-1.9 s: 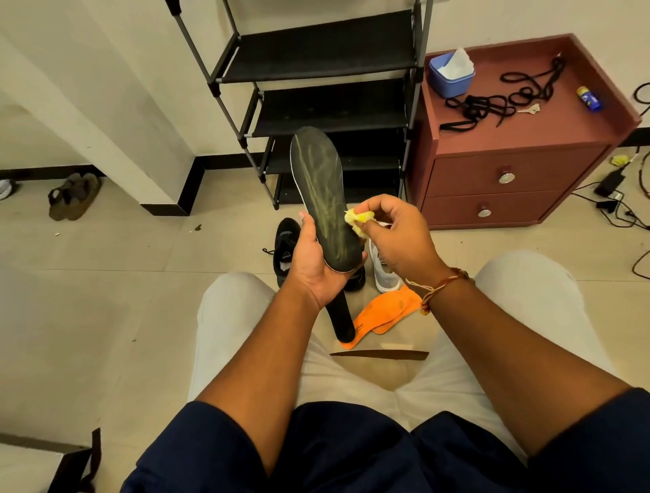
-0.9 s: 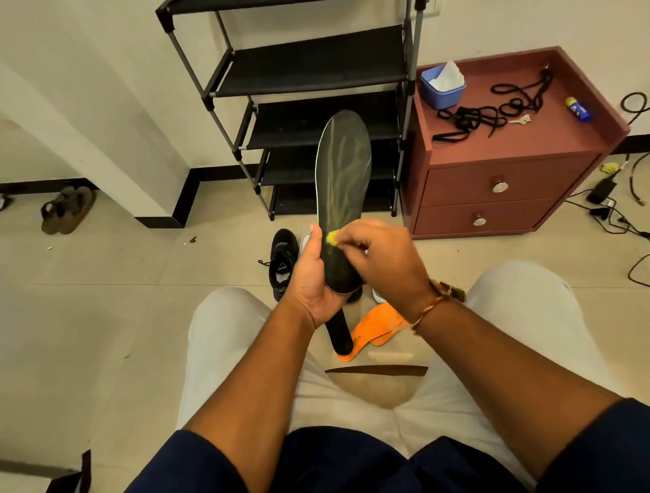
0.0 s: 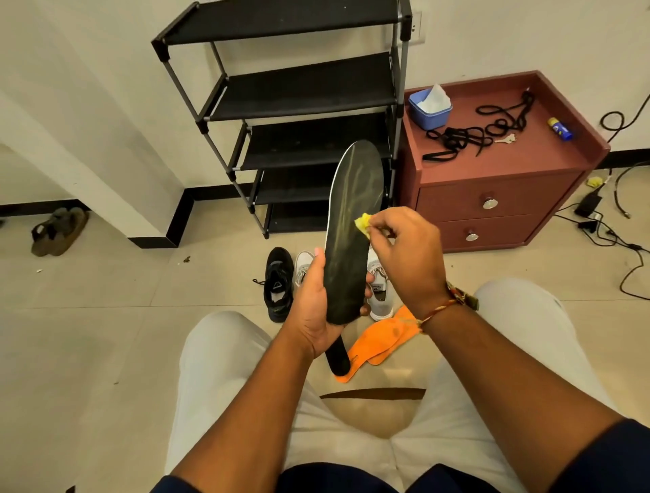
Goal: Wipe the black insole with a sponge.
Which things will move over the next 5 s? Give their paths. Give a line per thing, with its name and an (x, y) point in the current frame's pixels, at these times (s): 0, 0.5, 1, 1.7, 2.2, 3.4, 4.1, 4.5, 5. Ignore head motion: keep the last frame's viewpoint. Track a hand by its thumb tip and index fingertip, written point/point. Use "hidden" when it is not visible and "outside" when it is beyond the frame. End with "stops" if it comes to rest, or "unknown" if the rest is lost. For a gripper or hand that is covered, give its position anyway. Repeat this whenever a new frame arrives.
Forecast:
black insole: (351, 232) (362, 243) (346, 267) (326, 260) (341, 263) (359, 275) (362, 277) (337, 261) (360, 277)
small yellow sponge: (364, 224) (382, 214) (358, 232) (312, 277) (321, 263) (349, 214) (390, 197) (315, 265) (351, 215)
left hand: (319, 250)/(364, 263) (333, 253)/(377, 272) (316, 245)/(357, 255) (292, 244)/(343, 247) (313, 246)/(363, 255) (343, 247)/(388, 267) (339, 245)/(383, 271) (307, 240)/(354, 249) (347, 247)/(390, 272)
right hand: (374, 226)/(374, 227) (390, 215)/(390, 215) (364, 234)/(365, 227) (324, 281)/(315, 279) (333, 268)/(324, 263) (362, 221)/(358, 216) (399, 203)/(397, 199) (327, 269)/(325, 272) (364, 222)/(362, 221)

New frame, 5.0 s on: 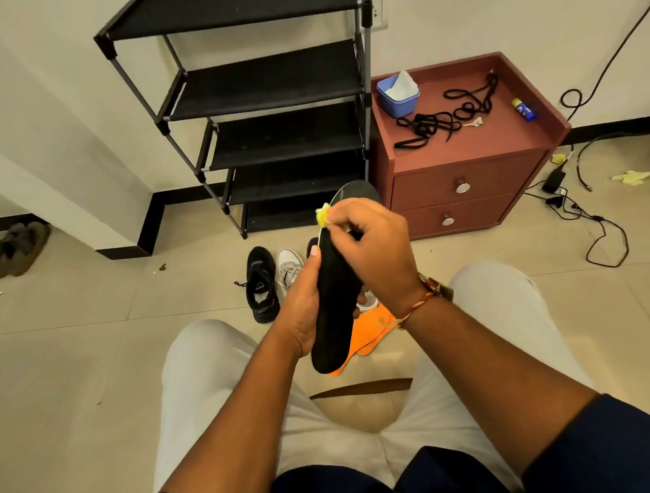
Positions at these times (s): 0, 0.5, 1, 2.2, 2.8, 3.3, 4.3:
black insole: (338, 276) (336, 275) (334, 274) (328, 269) (326, 268) (320, 262) (299, 249)
small yellow sponge: (323, 215) (325, 216) (317, 224) (322, 195) (302, 204) (305, 193) (296, 257)
left hand: (323, 247)/(368, 268) (320, 244)/(365, 264) (314, 246)/(361, 263) (306, 239)/(357, 260) (302, 237)/(357, 256) (293, 234)/(351, 252) (262, 238)/(317, 234)
right hand: (337, 221)/(335, 220) (338, 223)/(334, 219) (330, 230)/(328, 227) (331, 203)/(329, 197) (314, 210)/(316, 209) (316, 199)/(320, 201) (308, 260)/(310, 266)

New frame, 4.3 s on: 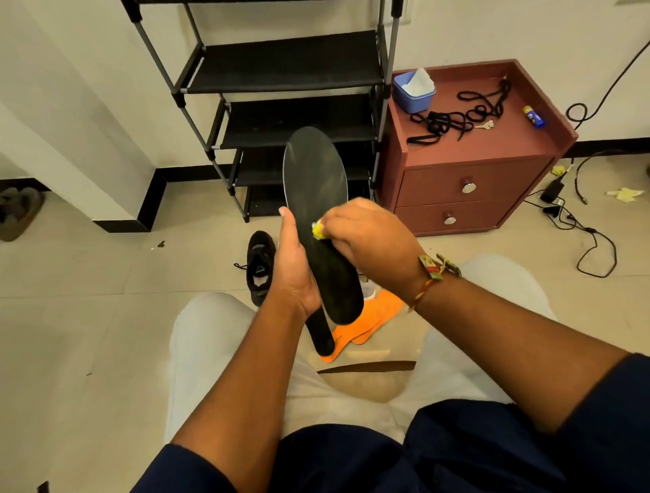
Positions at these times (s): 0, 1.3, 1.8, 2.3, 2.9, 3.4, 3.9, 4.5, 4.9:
black insole: (320, 224) (338, 233) (292, 215) (331, 235) (306, 241) (289, 291) (294, 316) (291, 319) (295, 335)
small yellow sponge: (319, 230) (334, 150) (321, 287) (342, 149) (362, 238) (342, 264) (331, 294) (329, 297) (330, 257)
left hand: (286, 210)/(338, 211) (308, 207)/(367, 227) (256, 209)/(314, 198) (292, 214)/(349, 226) (300, 231)/(302, 234) (284, 293)/(277, 295) (295, 330)/(289, 331) (290, 328)/(285, 328) (313, 266)/(307, 268)
right hand: (331, 233)/(332, 239) (344, 155)/(343, 153) (335, 291)/(331, 292) (349, 149)/(352, 151) (364, 239)/(360, 229) (344, 263)/(342, 255) (331, 293)/(332, 289) (331, 295)/(331, 290) (331, 256)/(330, 252)

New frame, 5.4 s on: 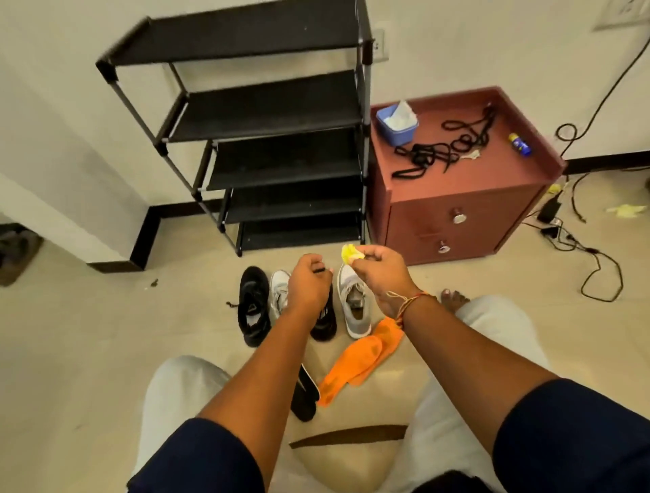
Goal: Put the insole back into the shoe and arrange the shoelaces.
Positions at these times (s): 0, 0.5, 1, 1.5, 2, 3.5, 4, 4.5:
small yellow sponge: (351, 253) (387, 198) (415, 108) (405, 115) (405, 115) hidden hidden hidden
white and grey sneaker: (354, 300) (354, 300) (354, 300) (354, 300) (354, 300) (354, 300) (352, 286) (345, 264)
left hand: (329, 266)/(321, 257) (380, 214)/(366, 193) (391, 160)/(378, 150) (375, 179)/(369, 170) (347, 235)/(339, 228) unknown
right hand: (347, 258)/(351, 249) (393, 199)/(392, 201) (416, 110)/(422, 110) (417, 116)/(416, 113) (371, 174)/(373, 176) (361, 308)/(370, 315) (358, 315)/(360, 317) (350, 293)/(359, 299)

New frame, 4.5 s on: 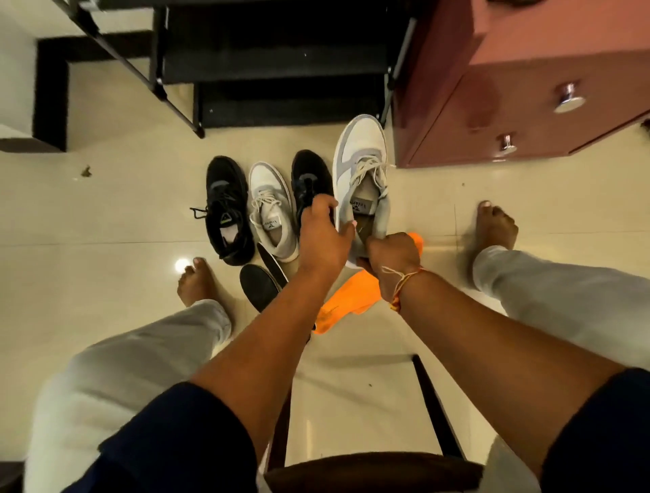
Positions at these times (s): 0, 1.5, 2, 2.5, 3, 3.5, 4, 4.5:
white and grey sneaker: (361, 188) (291, 125) (290, 116) (288, 121) (291, 129) (293, 137) (283, 166) (302, 157)
left hand: (354, 221)/(339, 205) (277, 133)/(274, 121) (281, 137)/(245, 97) (276, 137)/(264, 111) (240, 114)/(242, 122) (198, 112)/(218, 121) (169, 123)/(209, 133) (306, 172)/(282, 127)
right hand: (366, 238)/(376, 242) (305, 142)/(317, 104) (306, 130)/(311, 74) (308, 109)/(299, 83) (306, 116)/(306, 98) (324, 110)/(321, 107) (315, 122)/(315, 128) (329, 107)/(324, 121)

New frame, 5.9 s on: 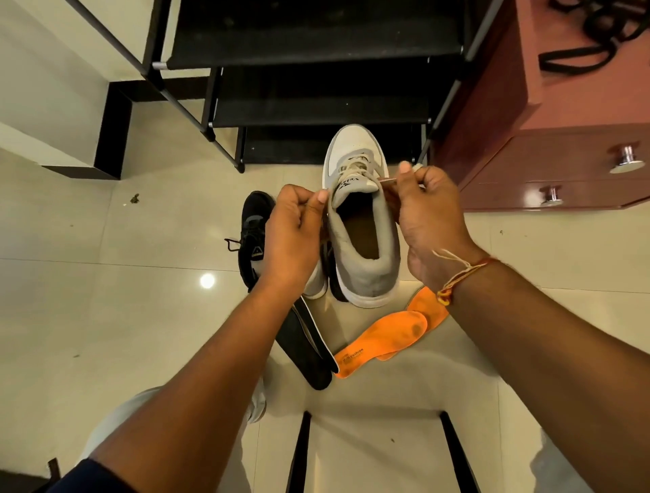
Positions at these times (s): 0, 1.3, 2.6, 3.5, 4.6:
white and grey sneaker: (360, 211) (359, 228) (375, 216) (374, 164) (357, 165)
left hand: (322, 192)/(319, 201) (277, 167)/(290, 183) (341, 242)/(329, 236) (357, 211)/(322, 199) (339, 217)/(318, 209)
right hand: (403, 161)/(391, 180) (413, 154)/(395, 161) (379, 154)/(387, 188) (366, 232)/(355, 222) (360, 229)/(342, 223)

